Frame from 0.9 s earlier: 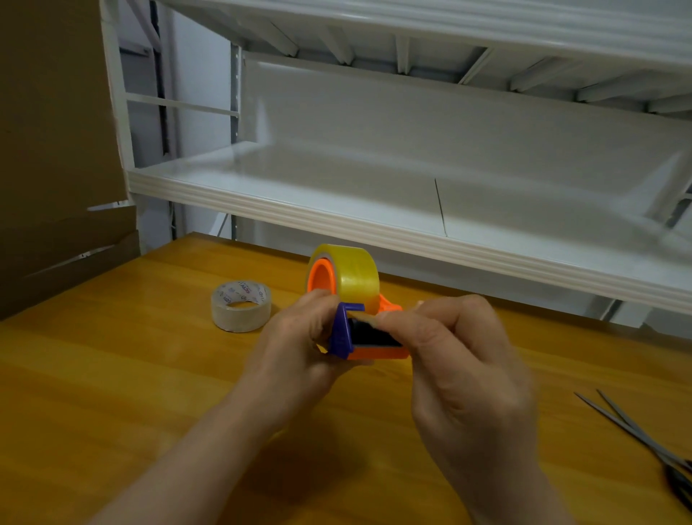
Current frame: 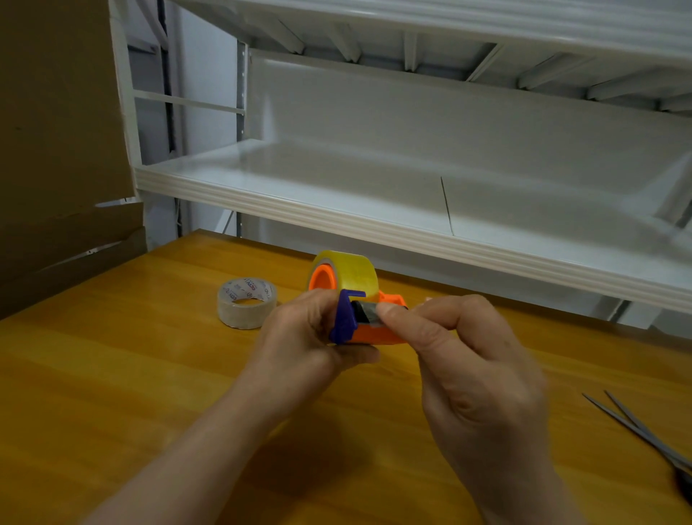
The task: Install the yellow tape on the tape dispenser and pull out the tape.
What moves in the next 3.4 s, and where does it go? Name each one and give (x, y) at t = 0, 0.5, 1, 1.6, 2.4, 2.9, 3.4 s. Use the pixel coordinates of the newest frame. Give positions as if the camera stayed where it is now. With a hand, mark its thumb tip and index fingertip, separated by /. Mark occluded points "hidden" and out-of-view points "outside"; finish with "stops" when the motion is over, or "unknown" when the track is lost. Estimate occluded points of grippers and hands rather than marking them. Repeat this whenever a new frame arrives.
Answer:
blue and orange tape dispenser with yellow tape: (354, 303) (371, 325) (376, 334) (406, 338) (407, 396) (390, 386) (390, 385)
left hand: (380, 355)/(369, 307) (400, 351)/(380, 319) (390, 343)/(361, 345) (403, 373)/(382, 315) (281, 316)/(292, 307) (281, 320)/(289, 308) (285, 323)/(292, 311)
right hand: (416, 325)/(405, 294) (391, 326)/(394, 269) (375, 329)/(392, 255) (378, 325)/(426, 248) (356, 384)/(332, 348) (337, 376)/(321, 355) (332, 392)/(340, 359)

